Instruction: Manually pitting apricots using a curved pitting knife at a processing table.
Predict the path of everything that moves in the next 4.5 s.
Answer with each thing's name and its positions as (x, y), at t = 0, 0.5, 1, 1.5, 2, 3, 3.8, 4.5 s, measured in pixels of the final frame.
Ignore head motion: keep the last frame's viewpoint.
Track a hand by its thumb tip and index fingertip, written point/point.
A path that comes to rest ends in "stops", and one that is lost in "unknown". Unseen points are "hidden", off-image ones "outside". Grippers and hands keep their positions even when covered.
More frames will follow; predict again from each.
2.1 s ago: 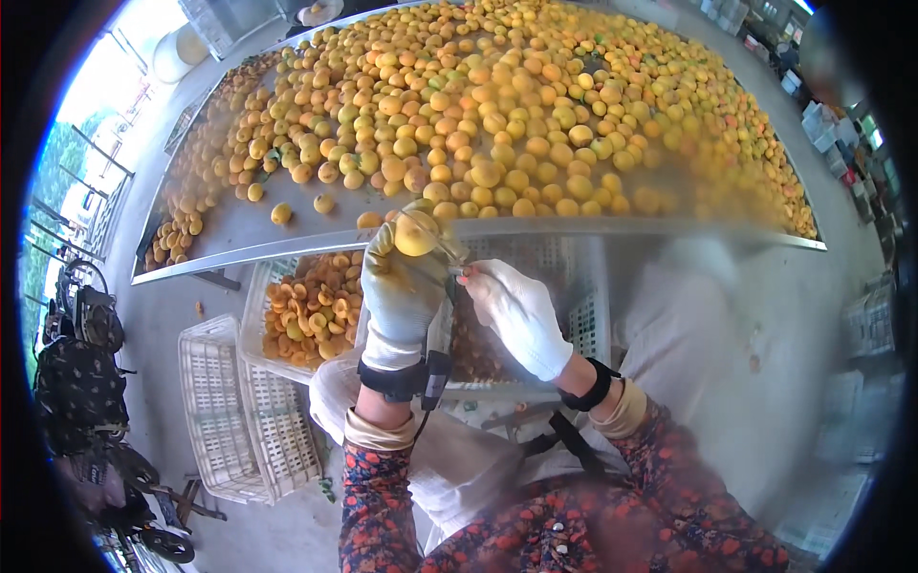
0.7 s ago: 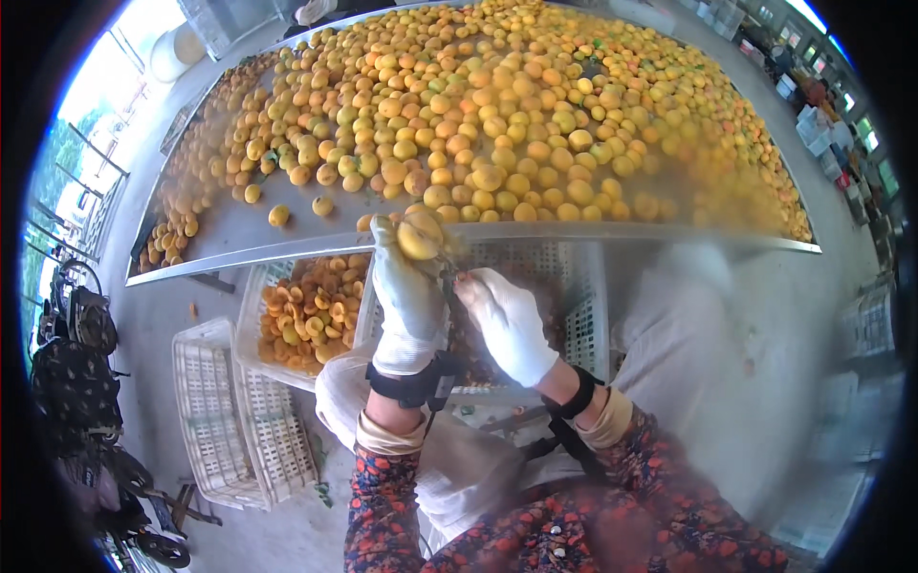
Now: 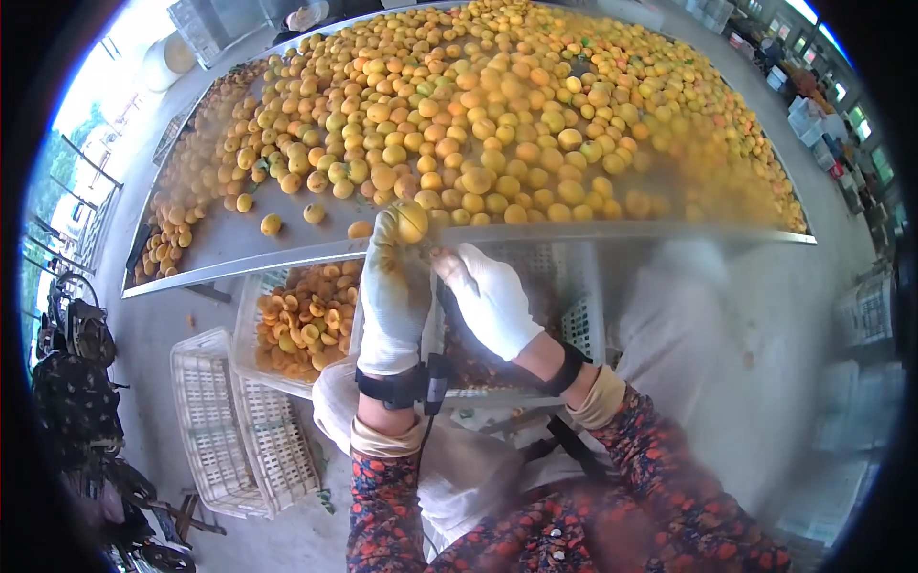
curved pitting knife with red handle: (433, 252) (443, 248) (447, 245) (453, 267) (472, 239) (515, 177) (482, 215) (562, 184)
yellow-orange apricot: (409, 222) (421, 221) (431, 214) (402, 216) (491, 241) (434, 262) (453, 265) (487, 282)
left hand: (376, 223)/(410, 208) (399, 221)/(419, 201) (419, 216)/(430, 195) (371, 218)/(412, 207) (501, 245)/(485, 221) (415, 249)/(449, 248) (433, 256)/(447, 250) (457, 250)/(490, 261)
right hand: (444, 261)/(446, 265) (453, 255)/(455, 265) (460, 250)/(456, 257) (464, 279)/(470, 276) (508, 216)/(497, 228) (505, 191)/(495, 200) (464, 214)/(477, 227) (534, 179)/(526, 192)

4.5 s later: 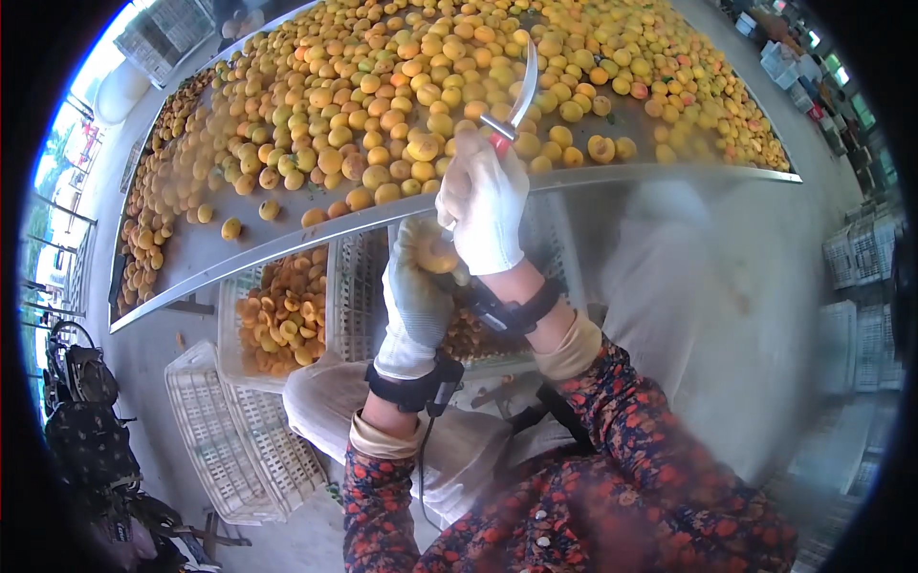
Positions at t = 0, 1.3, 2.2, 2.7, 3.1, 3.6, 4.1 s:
curved pitting knife with red handle: (502, 135) (434, 172) (477, 166) (580, 185) (577, 195) (574, 206) (559, 219)
yellow-orange apricot: (438, 251) hidden (397, 259) hidden hidden hidden hidden
round yellow apricot: (231, 229) (231, 229) (231, 229) (231, 229) (282, 210) hidden hidden
round orange apricot: (268, 211) (268, 211) (268, 211) (268, 211) (306, 199) hidden hidden
left hand: (404, 222)/(441, 228) (410, 221)/(402, 211) (364, 212)/(396, 243) (217, 256)/(193, 247) (283, 223)/(279, 201) (277, 163)/(255, 153) (389, 166)/(368, 142)
right hand: (471, 135)/(464, 149) (397, 177)/(406, 182) (456, 174)/(462, 179) (568, 205)/(567, 211) (564, 211)/(563, 218) (564, 219)/(566, 227) (551, 237)/(556, 245)

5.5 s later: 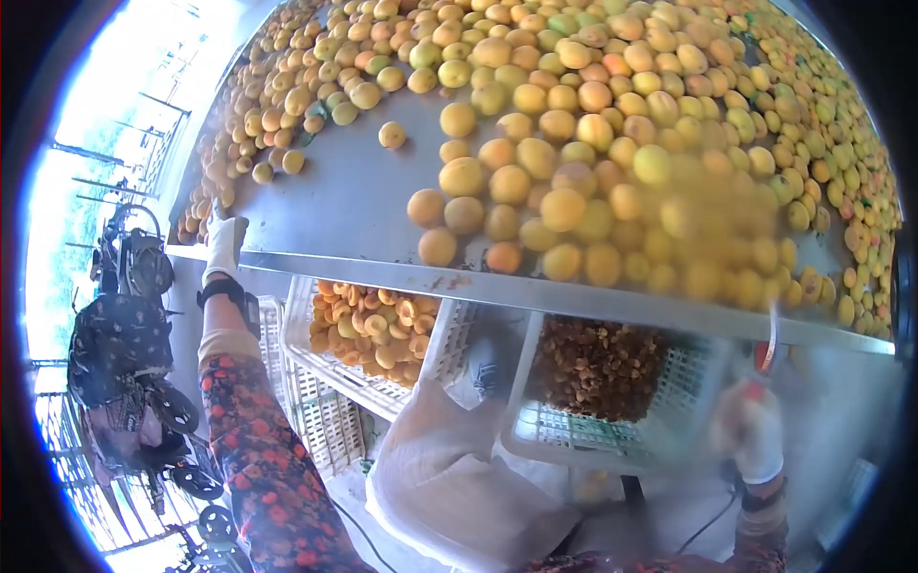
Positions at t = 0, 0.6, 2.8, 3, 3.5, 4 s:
curved pitting knife with red handle: (762, 370) (755, 365) hidden hidden (749, 397) (712, 349)
small yellow apricot: (262, 172) (270, 185) (616, 388) (643, 400) (667, 365) (648, 362)
left hand: (243, 219)/(222, 193) (281, 203)/(276, 183) (596, 462)/(636, 319) (610, 489)/(675, 318) (664, 453)/(707, 345) (643, 414)/(667, 349)
right hand: (736, 405)/(737, 412) (721, 407)/(717, 415) unknown

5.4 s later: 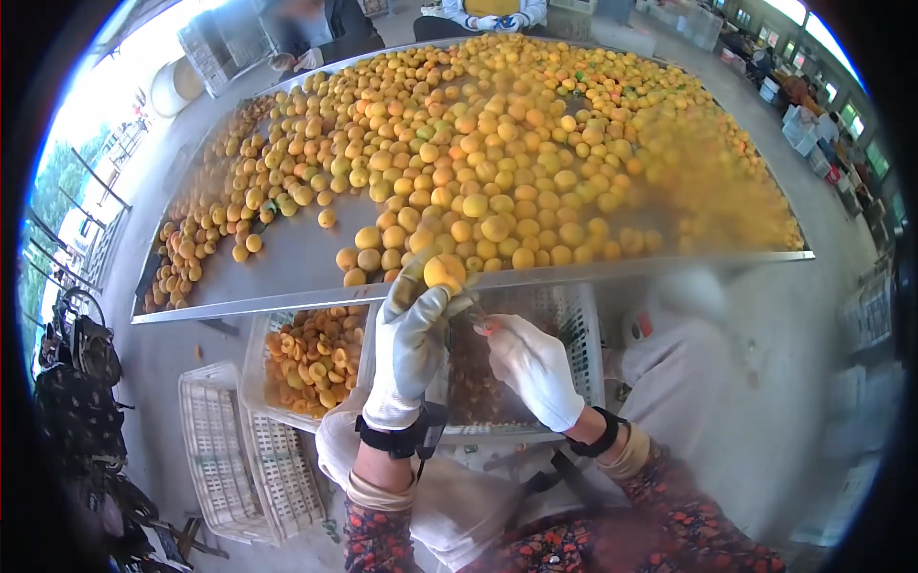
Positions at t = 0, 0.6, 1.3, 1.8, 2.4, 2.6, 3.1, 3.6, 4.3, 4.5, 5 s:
curved pitting knife with red handle: (480, 324) (473, 302) (482, 300) (486, 292) (479, 291) (474, 298) (478, 287) (483, 275) (460, 258) (464, 235) (510, 209)
small yellow apricot: (445, 274) (457, 274) (465, 275) (461, 258) (457, 259) (441, 255) (508, 275) (489, 278) (461, 281) (453, 282) (429, 320)
left hand: (440, 288)/(438, 251) (444, 277)/(456, 268) (452, 270)/(472, 262) (461, 260)/(467, 248) (424, 253)/(467, 243) (409, 259)/(445, 266) (513, 285)/(501, 265) (466, 286)/(478, 279) (457, 275)/(476, 265) (449, 281)/(460, 269) (395, 296)/(440, 300)
right hand: (491, 337)/(480, 331) (478, 319)/(472, 320) (493, 308)/(486, 310) (493, 300)/(483, 306) (482, 299)/(480, 294) (486, 320)/(484, 309) (521, 259)/(517, 268) (480, 283)/(492, 282) (455, 273)/(479, 270) (467, 247)/(470, 250) (502, 213)/(483, 234)

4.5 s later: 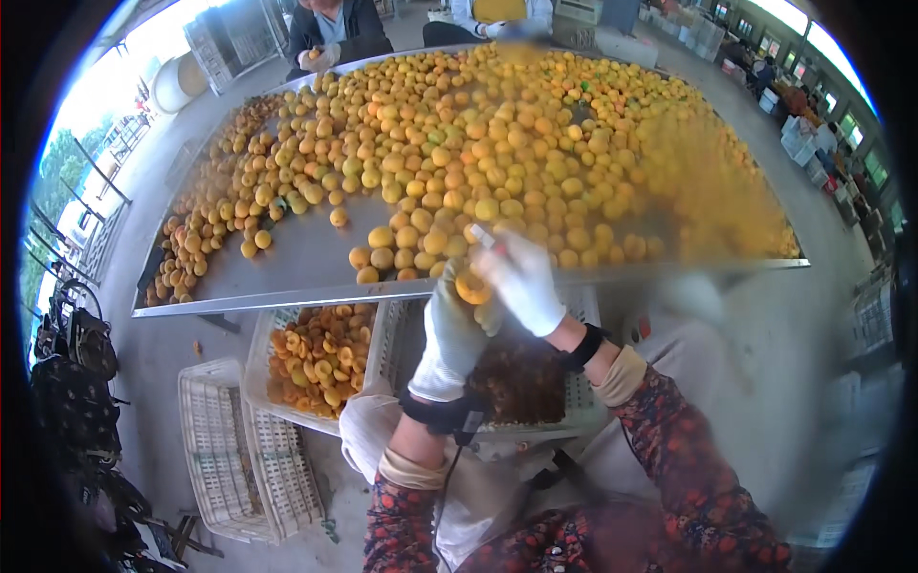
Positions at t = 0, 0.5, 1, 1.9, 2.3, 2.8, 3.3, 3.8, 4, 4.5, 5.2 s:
curved pitting knife with red handle: (486, 241) (532, 218) (537, 225) (551, 229) (544, 223) (482, 284) (519, 307) (507, 306) (491, 316) (482, 313) (481, 307)
small yellow apricot: (473, 285) (451, 320) (478, 318) (533, 253) (511, 262) (480, 326) hidden hidden hidden hidden hidden
plump yellow apricot: (380, 238) (380, 238) (380, 238) (380, 238) (380, 238) (380, 238) (380, 238) (419, 251) (447, 275) (458, 281) (455, 274)
left hand: (469, 283)/(479, 273) (418, 296)/(460, 302) (471, 297)/(478, 307) (470, 284)/(485, 290) (459, 272)/(487, 285) (472, 331)/(474, 318) (367, 251)/(350, 235) (398, 260)/(409, 227) (426, 286)/(441, 249) (441, 291)/(447, 263) (439, 274)/(453, 255)
right hand: (489, 252)/(491, 255) (524, 222)/(506, 240) (496, 254)/(501, 245) (543, 227)/(527, 237) (524, 234)/(518, 240) (483, 287)/(478, 295) (526, 310)/(517, 320) (522, 316)/(507, 310) (506, 328)/(496, 323) (493, 327)/(487, 327) (487, 316)/(478, 319)

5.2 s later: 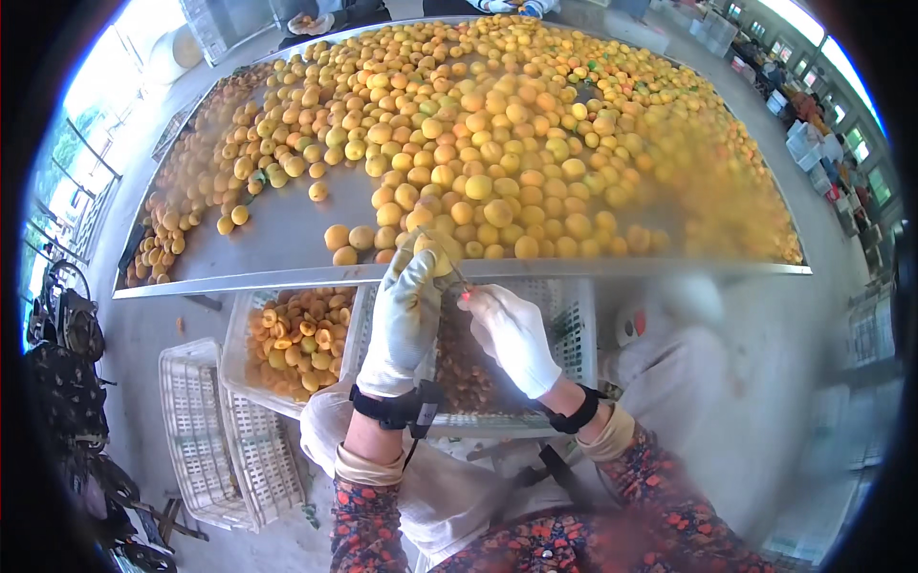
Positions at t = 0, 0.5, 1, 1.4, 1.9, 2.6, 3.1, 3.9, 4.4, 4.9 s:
curved pitting knife with red handle: (465, 291) (470, 279) (462, 272) (454, 271) (512, 247) (457, 265) (465, 266) (512, 231) (465, 194) (531, 222)
plump yellow apricot: (436, 252) (446, 247) (443, 243) (427, 237) (470, 263) hidden hidden (411, 318) (407, 314) (454, 295)
left hand: (417, 252)/(435, 230) (430, 247)/(441, 224) (415, 234)/(439, 219) (414, 235)/(429, 213) (448, 263)/(455, 255) (442, 279)/(454, 275) (428, 286)/(447, 273) (382, 291)/(435, 302) (384, 297)/(420, 297) (447, 284)/(448, 272)
right hand: (472, 302)/(461, 304) (479, 287)/(467, 293) (470, 284)/(464, 286) (461, 278)/(458, 280) (508, 263)/(504, 267) (452, 275)/(471, 271) (443, 285)/(463, 275) (489, 240)/(488, 249) (437, 192)/(434, 213) (499, 213)/(491, 219)

